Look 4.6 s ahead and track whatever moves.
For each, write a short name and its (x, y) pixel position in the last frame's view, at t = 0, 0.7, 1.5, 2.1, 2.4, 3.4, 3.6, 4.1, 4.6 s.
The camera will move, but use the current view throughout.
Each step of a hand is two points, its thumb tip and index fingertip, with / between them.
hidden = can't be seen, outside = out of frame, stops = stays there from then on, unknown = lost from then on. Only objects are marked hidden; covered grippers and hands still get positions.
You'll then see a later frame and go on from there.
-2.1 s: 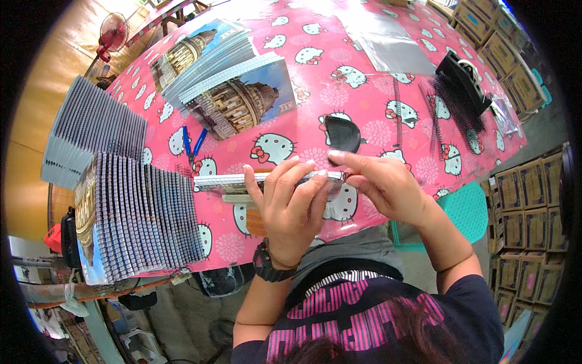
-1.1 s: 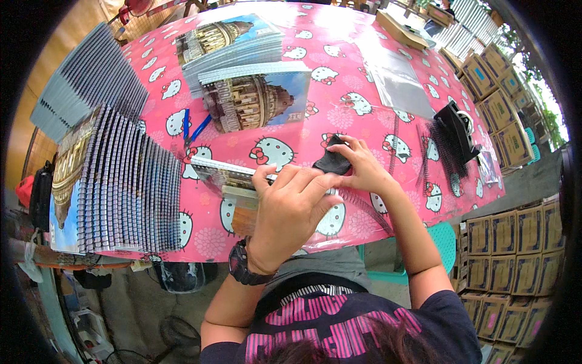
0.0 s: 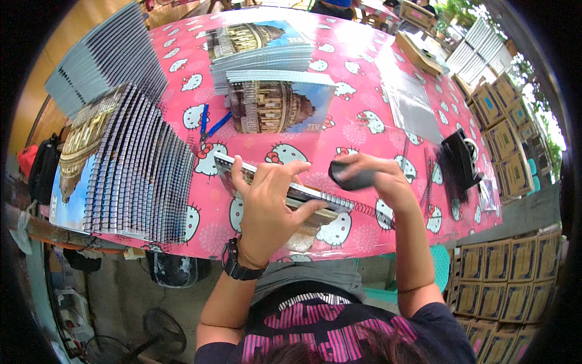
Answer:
black curved rubber pad: (351, 176) (328, 169) (302, 161) (285, 143) (276, 148) (343, 162) stops
notebook with museum cover: (285, 188) (290, 188) (301, 183) (305, 184) (307, 183) (308, 206) (313, 207) (267, 152) (101, 149)
black spiral binding coil: (356, 207) (348, 206) (325, 193) (296, 189) (292, 182) hidden hidden hidden hidden
left hand: (320, 203)/(308, 167) (268, 182)/(218, 145) (246, 169)/(229, 148) (241, 170)/(232, 150) (243, 170)/(233, 150) (315, 200)/(310, 181) (322, 203)/(320, 189) (192, 168)/(115, 126) (52, 193)/(52, 186)
right hand: (369, 178)/(346, 174) (353, 169)/(319, 171) (319, 157)/(298, 158) (295, 141)/(277, 144) (279, 148)/(269, 148) (327, 201)/(331, 137) (332, 207)/(329, 154) (399, 141)/(444, 52) (290, 86)/(288, 69)

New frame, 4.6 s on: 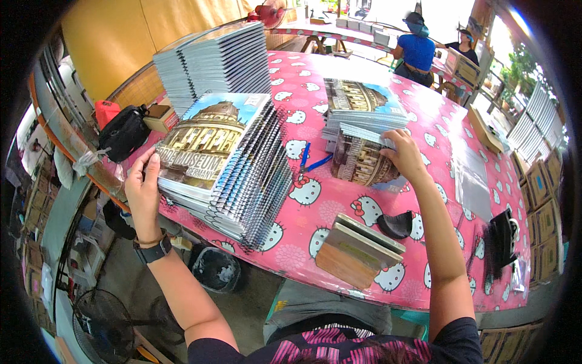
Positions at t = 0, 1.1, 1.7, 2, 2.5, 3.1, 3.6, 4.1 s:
black curved rubber pad: (396, 225) (396, 225) (396, 225) (396, 225) (396, 225) (396, 225) (395, 223) (411, 240)
notebook with museum cover: (366, 158) (383, 228) (351, 227) (379, 233) (363, 233) stops
black spiral binding coil: (457, 229) (457, 229) (453, 222) (438, 238) (434, 255) (424, 258) (432, 277) (428, 275)
left hand: (153, 156)/(151, 149) (363, 217)/(359, 192) (313, 190)/(315, 183) (363, 218)/(333, 180) (409, 261)/(410, 242) (402, 255)/(408, 246) (415, 267)/(414, 259) (418, 266)/(419, 250)
right hand: (383, 151)/(386, 136) (408, 261)/(410, 252) (452, 225)/(456, 217) (435, 250)/(431, 234) (423, 260)/(424, 248) (419, 266)/(417, 252) (396, 231)/(408, 212) (418, 249)/(402, 233)

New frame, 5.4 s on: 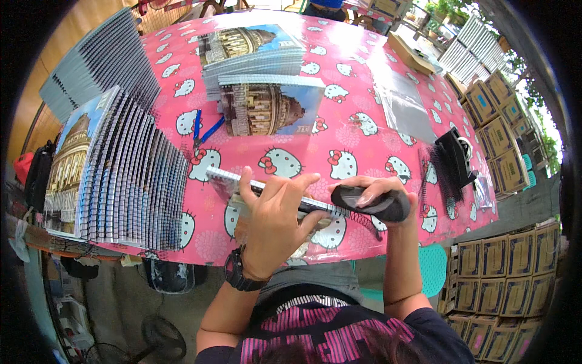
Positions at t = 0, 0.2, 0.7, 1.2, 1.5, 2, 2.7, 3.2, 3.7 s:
black curved rubber pad: (370, 202) (363, 194) (320, 187) (297, 185) (301, 171) (289, 167) (269, 167) (324, 175) (324, 175)
notebook with museum cover: (276, 196) (279, 196) (272, 197) (267, 199) (286, 199) (288, 201) (294, 205) (323, 206) (320, 231)
black spiral binding coil: (358, 218) (357, 211) (327, 213) (321, 223) (326, 205) (295, 206) (282, 210) (331, 213) hidden
left hand: (323, 216)/(315, 180) (300, 205)/(289, 169) (303, 207)/(285, 168) (245, 190)/(205, 159) (244, 188)/(230, 165) (243, 186)/(231, 164) (240, 183)/(235, 165) (286, 186)/(277, 170) (334, 214)/(333, 202)
right hand: (378, 196)/(344, 197) (371, 191)/(340, 192) (350, 183)/(317, 187) (316, 187)/(297, 183) (303, 177)/(313, 166) (300, 161)/(286, 168) (276, 163)/(267, 161) (352, 195)/(348, 171) (337, 215)/(339, 183)

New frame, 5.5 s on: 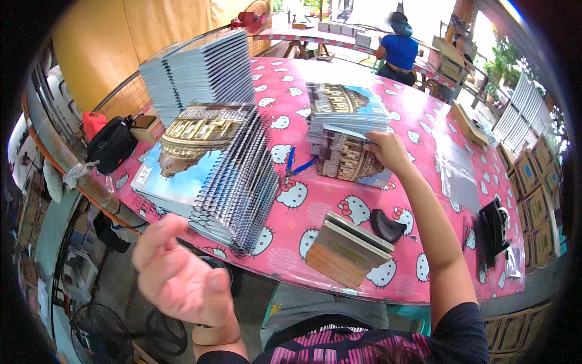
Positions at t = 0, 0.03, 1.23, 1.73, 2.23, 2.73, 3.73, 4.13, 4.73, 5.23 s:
notebook with museum cover: (354, 157) (355, 157) (363, 238) (367, 225) (362, 237) (334, 230) (374, 233) (357, 231) (360, 229) (354, 227)
black spiral binding coil: hidden hidden (471, 243) (471, 243) (471, 243) (469, 240) (453, 243) (422, 249) (410, 257) (412, 267)
left hand: (224, 276)/(166, 251) (244, 273)/(186, 247) (322, 212)/(318, 193) (321, 206)/(314, 185) (323, 212)/(322, 197) (300, 197)/(302, 184) (388, 251)/(380, 208) (398, 258)/(396, 238) (393, 254)/(397, 245) (395, 260)/(394, 251)
right hand: (367, 147)/(367, 136) (368, 147)/(369, 137) (392, 268)/(395, 259) (391, 265)/(396, 252) (385, 269)/(387, 260) (463, 244)/(470, 241) (445, 248)/(441, 233) (414, 257)/(408, 243) (405, 263)/(404, 244) (399, 229)/(407, 215)

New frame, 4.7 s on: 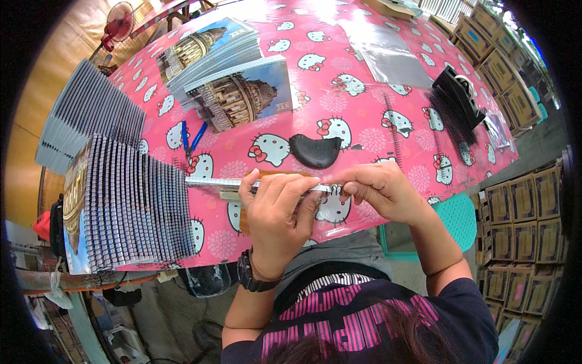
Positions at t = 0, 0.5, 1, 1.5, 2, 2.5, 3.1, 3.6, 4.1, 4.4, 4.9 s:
black curved rubber pad: (315, 152) (315, 154) (319, 153) (327, 164) (315, 152) (315, 151) (277, 150) (249, 154) (258, 150) (291, 143) (291, 143)
notebook with museum cover: (255, 187) (251, 185) (247, 184) (263, 187) (260, 185) (277, 179) (279, 176) (283, 179) (285, 178) (296, 172) (293, 198)
black spiral binding coil: (342, 190) (355, 199) (366, 201) (352, 195) (309, 206) (269, 207) (238, 202) (183, 226) (191, 224) (179, 235) hidden
left hand: (318, 193)/(317, 181) (326, 199)/(320, 188) (328, 193)/(316, 180) (299, 198)/(282, 172) (287, 188)/(214, 153) (232, 180)/(206, 158) (230, 178)/(211, 159) (227, 182)/(210, 164) (218, 182)/(210, 166) (233, 173)/(225, 159) (280, 188)/(274, 178)
right hand: (343, 196)/(329, 174) (336, 144)/(337, 124) (320, 172)/(321, 142) (346, 174)/(327, 166) (329, 171)/(312, 159) (314, 164)/(299, 155) (284, 153)/(285, 149) (259, 163)/(251, 158) (251, 152)/(243, 148) (295, 141)/(283, 109) (279, 193)/(262, 144)

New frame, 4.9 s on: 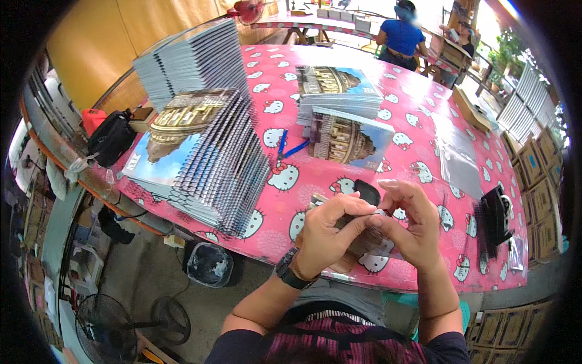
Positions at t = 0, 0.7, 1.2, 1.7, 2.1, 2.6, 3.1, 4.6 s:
notebook with museum cover: (364, 232) (232, 137) (174, 136) (177, 127) stops
notebook with museum cover: (349, 140) (349, 140) (346, 138) (352, 127) (361, 191) (360, 205) (315, 216) (336, 217)
black spiral binding coil: (444, 206) (444, 206) (444, 206) (444, 206) (444, 206) (444, 206) (448, 208) (419, 237)
left hand: (368, 218)/(369, 209) (166, 160)/(127, 136) (127, 163)/(125, 152) (122, 174)/(89, 160) (320, 188)/(306, 160) (323, 192)/(312, 165) (282, 187)/(286, 175) (376, 246)/(380, 238)
right hand: (374, 219)/(383, 183) (409, 157)/(447, 83) (368, 132)/(370, 120) (388, 131)/(389, 116) (416, 202)/(422, 186) (386, 246)/(389, 237) (439, 208)/(445, 200) (399, 254)/(400, 244)

